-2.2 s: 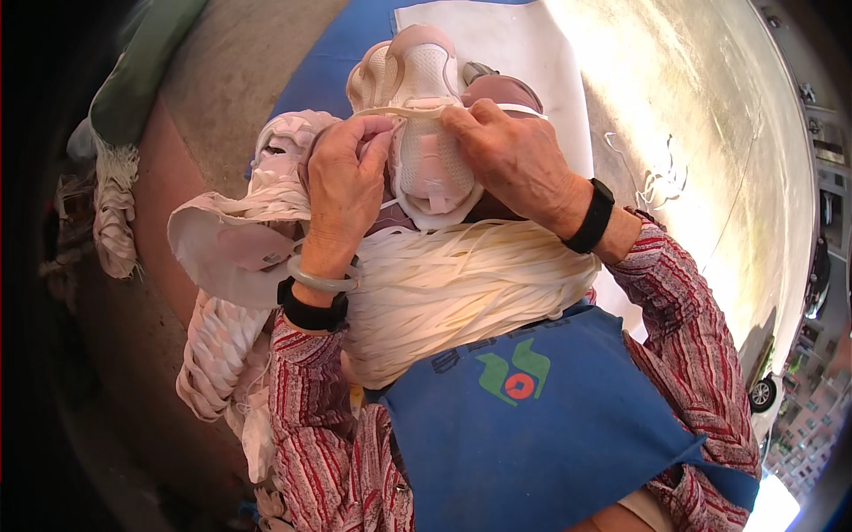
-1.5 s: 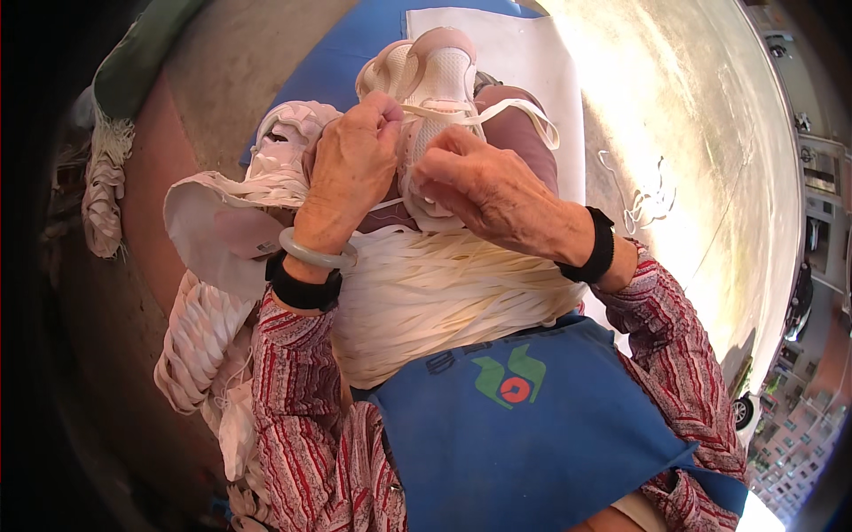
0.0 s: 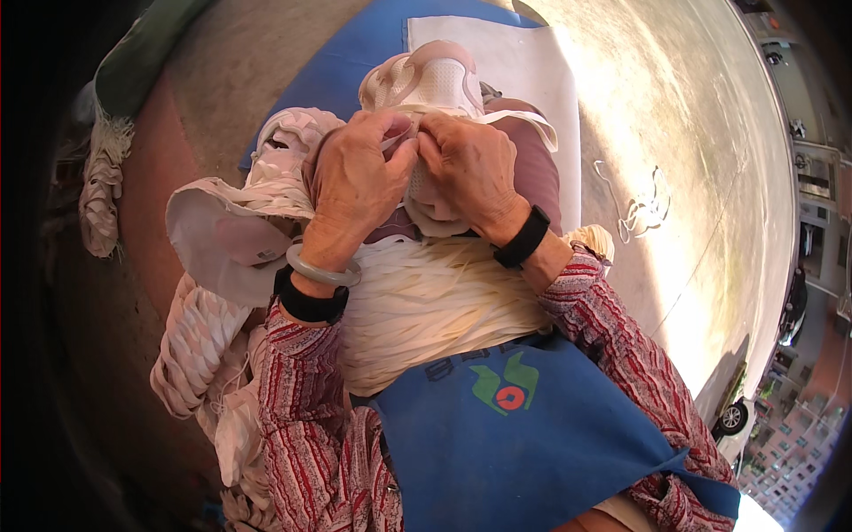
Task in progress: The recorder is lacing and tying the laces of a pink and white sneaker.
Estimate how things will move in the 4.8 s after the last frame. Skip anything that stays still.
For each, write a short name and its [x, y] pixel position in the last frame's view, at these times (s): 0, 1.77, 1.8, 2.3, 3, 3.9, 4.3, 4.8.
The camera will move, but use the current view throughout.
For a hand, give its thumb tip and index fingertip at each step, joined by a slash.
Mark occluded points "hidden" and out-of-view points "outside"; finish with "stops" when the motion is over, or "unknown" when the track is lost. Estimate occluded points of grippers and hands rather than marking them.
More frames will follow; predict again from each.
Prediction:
white flat shoelace: [433, 112] [480, 175] [478, 175] [468, 156] [467, 162] [449, 157] [437, 139] [455, 166]
pink and white sneaker upper: [437, 104] [455, 149] [455, 149] [454, 144] [448, 143] stops
left hand: [410, 135]/[401, 122] [603, 361]/[594, 346] [601, 358]/[593, 343] [424, 147]/[418, 136] [413, 129]/[409, 144] [429, 196]/[433, 219] [384, 174]/[402, 201] [470, 322]/[468, 333]
right hand: [422, 135]/[431, 137] [511, 185]/[479, 225] [507, 185]/[476, 221] [508, 300]/[498, 313] [575, 312]/[554, 335] [482, 188]/[483, 166] [477, 156]/[471, 118] [462, 231]/[462, 189]

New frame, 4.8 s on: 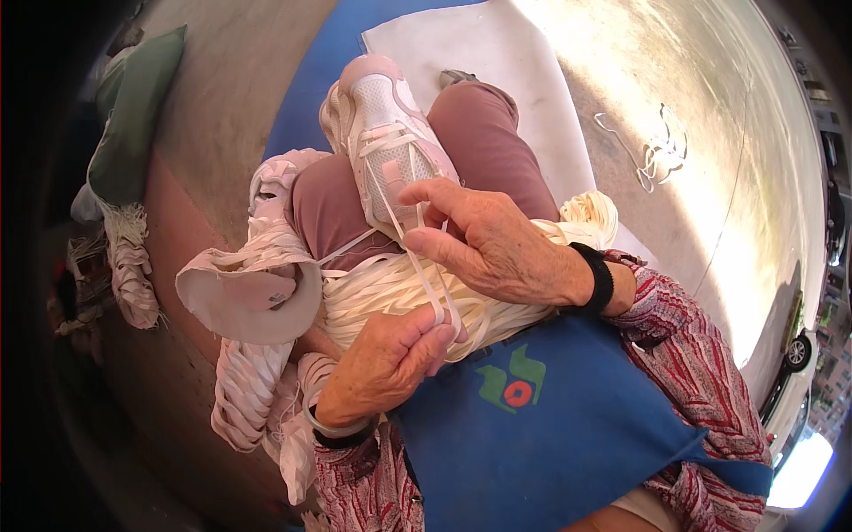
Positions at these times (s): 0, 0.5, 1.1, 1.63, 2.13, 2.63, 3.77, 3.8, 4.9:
white flat shoelace: [393, 180] [390, 177] [375, 166] [365, 170] [398, 150] [396, 154] [389, 197] [384, 189] [391, 153]
left hand: [449, 328]/[456, 337] [372, 224]/[410, 215] [266, 302]/[296, 313] [164, 451]/[169, 450] [274, 308]/[274, 275] [364, 199]/[366, 205] [376, 239]/[396, 253] [364, 240]/[383, 253] [298, 220]/[298, 225]
right hand: [414, 242]/[410, 199] [406, 287]/[426, 289] [492, 173]/[481, 212] [531, 130]/[530, 150] [550, 101]/[555, 122] [557, 138]/[563, 168] [426, 186]/[419, 184] [435, 175]/[436, 180] [532, 95]/[511, 108]

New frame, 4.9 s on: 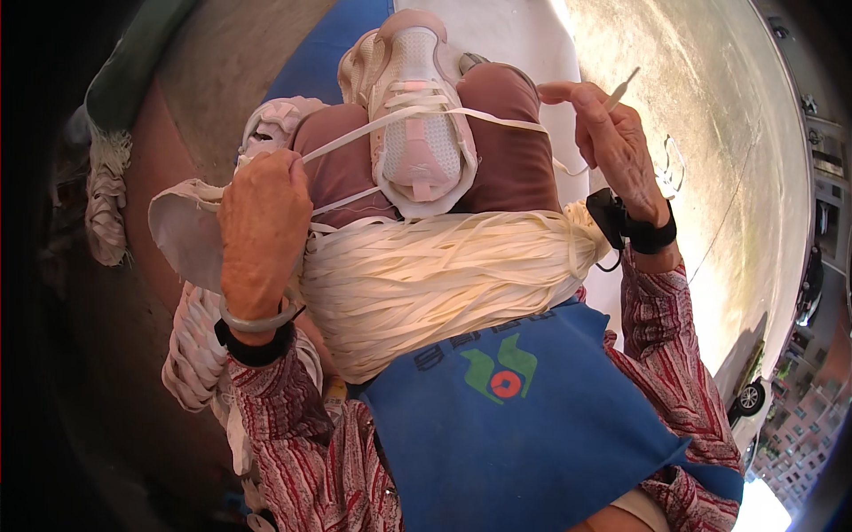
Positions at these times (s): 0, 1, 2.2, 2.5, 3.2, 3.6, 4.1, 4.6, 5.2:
left hand: [296, 161]/[293, 168] [284, 135]/[280, 126] [359, 125]/[365, 126] [366, 121]/[364, 127] [375, 122]/[371, 120] [383, 150]/[372, 106] [377, 135]/[390, 105] [386, 121]/[390, 111] [442, 187]/[443, 175]
right hand: [575, 92]/[546, 99] [524, 90]/[522, 91] [510, 172]/[511, 171] [493, 120]/[494, 119] [473, 112]/[475, 110] [464, 131]/[478, 108] [471, 133]/[455, 104] [456, 129]/[455, 120] [508, 241]/[497, 233]

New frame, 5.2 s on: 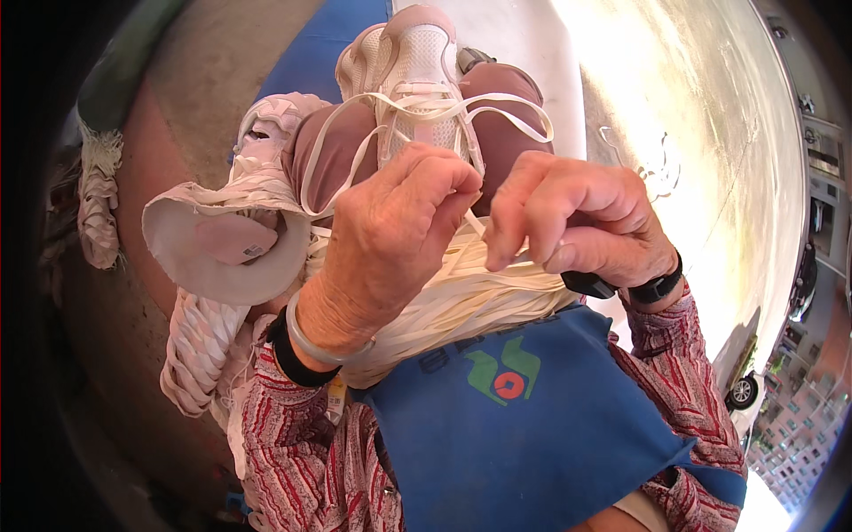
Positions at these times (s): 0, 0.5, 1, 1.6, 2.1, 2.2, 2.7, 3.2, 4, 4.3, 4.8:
left hand: [459, 196]/[464, 186] [451, 286]/[459, 264] [375, 293]/[380, 271] [394, 150]/[397, 136] [406, 145]/[409, 136] [408, 148]/[411, 135] [406, 139]/[403, 138] [405, 134]/[404, 138] [416, 134]/[408, 138] [415, 129]/[407, 133] [418, 123]/[408, 125]
right hand: [536, 264]/[525, 255] [496, 182]/[480, 165] [473, 168]/[465, 161] [506, 164]/[503, 156] [504, 167]/[499, 161] [501, 161]/[493, 150] [464, 143]/[464, 133] [455, 138]/[461, 128] stops

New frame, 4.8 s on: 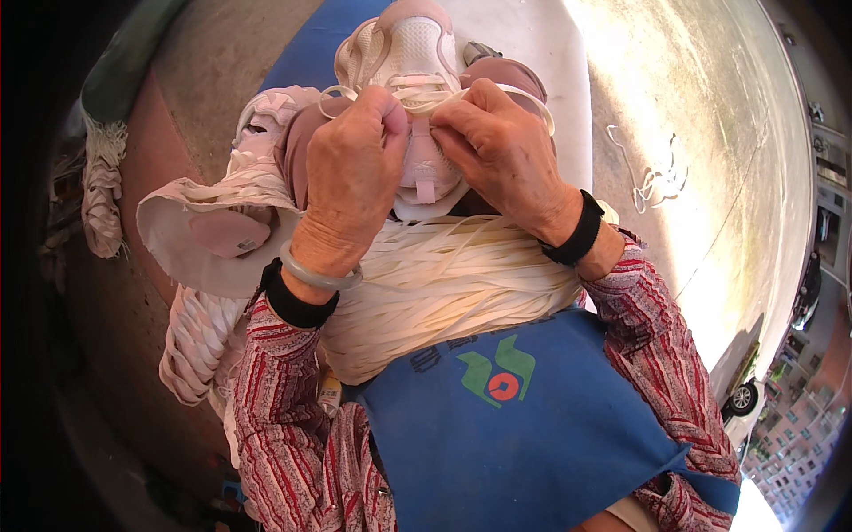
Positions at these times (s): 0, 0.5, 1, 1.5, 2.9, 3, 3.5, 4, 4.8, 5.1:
white flat shoelace: [423, 100] [419, 105] [410, 113] [417, 106] [423, 108] [425, 108] [423, 109] [431, 109] [401, 124] [387, 133]
pink and white sneaker upper: [422, 106] [412, 111] [412, 111] [412, 111] [415, 110] [417, 108] [415, 111] [417, 110] [413, 107] [404, 97]
left hand: [404, 119]/[393, 121] [482, 208]/[494, 189] [592, 311]/[597, 293] [384, 146]/[378, 151] [378, 109]/[381, 113] [377, 109]/[379, 118] [386, 99]/[387, 134] [386, 142]/[382, 143] [377, 152]/[367, 150] [386, 145]/[371, 160]
right hand: [442, 134]/[441, 122] [506, 143]/[490, 138] [463, 177]/[473, 164] [486, 185]/[489, 181] [461, 165]/[476, 163] [461, 169]/[475, 167] [475, 187]/[486, 188] [517, 191]/[523, 186] [421, 149]/[417, 131] [409, 144]/[408, 125]

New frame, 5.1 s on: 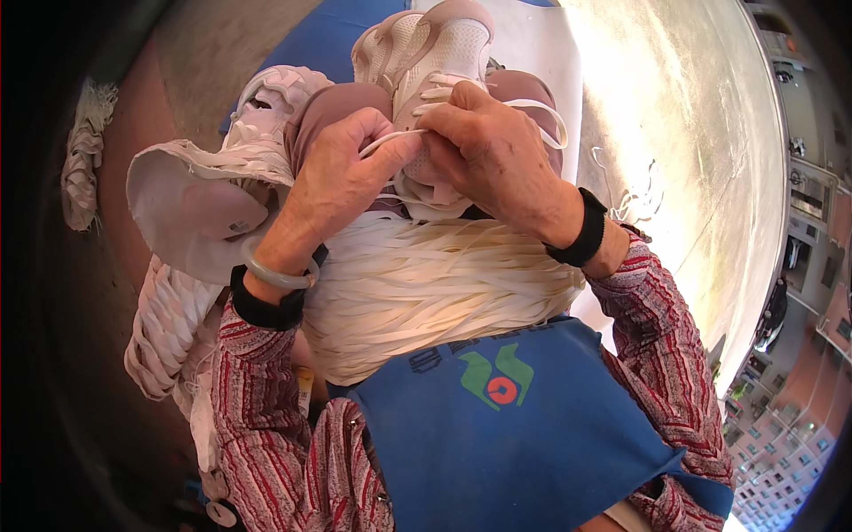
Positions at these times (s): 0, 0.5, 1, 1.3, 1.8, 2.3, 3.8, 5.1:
white flat shoelace: [413, 129] [433, 116] [438, 110] [446, 102] [440, 116] [440, 123] [466, 112] [464, 113]
pink and white sneaker upper: [439, 96] [435, 108] [441, 99] [446, 101] [441, 100] [442, 103] [452, 121] [448, 115]
left hand: [412, 141]/[390, 154] [408, 145]/[416, 123] [432, 122]/[430, 106] [424, 133]/[436, 115] [412, 122]/[419, 117] [419, 133]/[428, 123] [429, 126]/[421, 127] [411, 155]/[404, 157]
right hand: [433, 144]/[435, 125] [465, 162]/[456, 151] [459, 116]/[460, 99] [466, 131]/[468, 119] [457, 152]/[456, 141] [457, 138]/[457, 134] [540, 207]/[539, 200] [518, 144]/[510, 140]

